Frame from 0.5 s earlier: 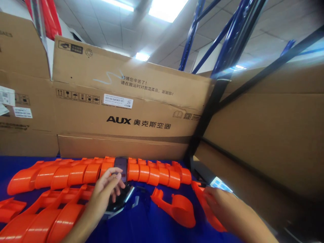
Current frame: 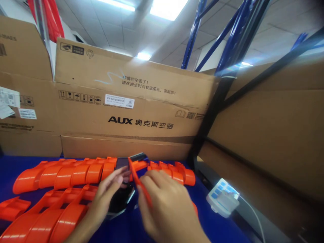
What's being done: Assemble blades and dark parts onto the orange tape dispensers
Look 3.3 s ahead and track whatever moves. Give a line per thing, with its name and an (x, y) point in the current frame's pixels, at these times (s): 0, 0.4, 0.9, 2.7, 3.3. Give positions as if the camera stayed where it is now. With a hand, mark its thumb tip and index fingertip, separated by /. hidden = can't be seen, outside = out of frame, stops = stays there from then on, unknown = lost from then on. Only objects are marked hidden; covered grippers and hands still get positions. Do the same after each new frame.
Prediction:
orange tape dispenser with dark part: (143, 185) (128, 195) (120, 201) (109, 209) (127, 210)
left hand: (122, 175)/(125, 169) (117, 172)/(117, 167) (120, 170)/(118, 167) (113, 171)/(112, 168) (126, 179)/(125, 170)
right hand: (143, 185)/(142, 189) (135, 169)/(131, 169) (130, 179)/(130, 181) (144, 202)/(139, 205) (135, 183)/(134, 173)

